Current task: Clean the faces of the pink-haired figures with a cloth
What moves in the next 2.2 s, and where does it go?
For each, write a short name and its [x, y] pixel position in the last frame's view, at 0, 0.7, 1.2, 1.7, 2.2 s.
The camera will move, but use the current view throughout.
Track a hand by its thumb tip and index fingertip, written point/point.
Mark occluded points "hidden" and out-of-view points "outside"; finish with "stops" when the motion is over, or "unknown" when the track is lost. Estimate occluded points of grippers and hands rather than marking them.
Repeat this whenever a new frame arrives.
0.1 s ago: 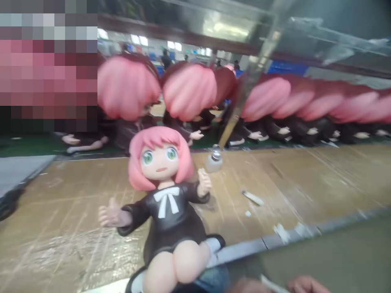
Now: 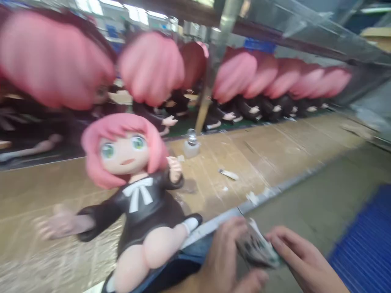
white floral cloth: [257, 247] [261, 233] [261, 241] [263, 234] [266, 235]
left hand: [258, 271]/[243, 224] [260, 219]/[246, 211] [262, 218]/[248, 209] [251, 209]/[248, 206] [254, 215]/[258, 214]
right hand: [268, 239]/[264, 248] [287, 223]/[278, 221] [272, 229]/[253, 230] [270, 229]/[252, 231] [272, 231]/[251, 228]

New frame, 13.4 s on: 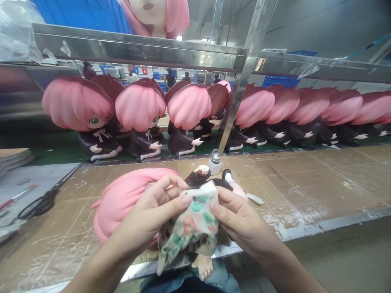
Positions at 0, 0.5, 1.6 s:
white floral cloth: [191, 224] [186, 216] [175, 233]
left hand: [194, 195]/[186, 195] [180, 185]/[177, 183] [169, 198]/[160, 198]
right hand: [210, 204]/[198, 199] [208, 195]/[196, 186] [183, 205]/[180, 205]

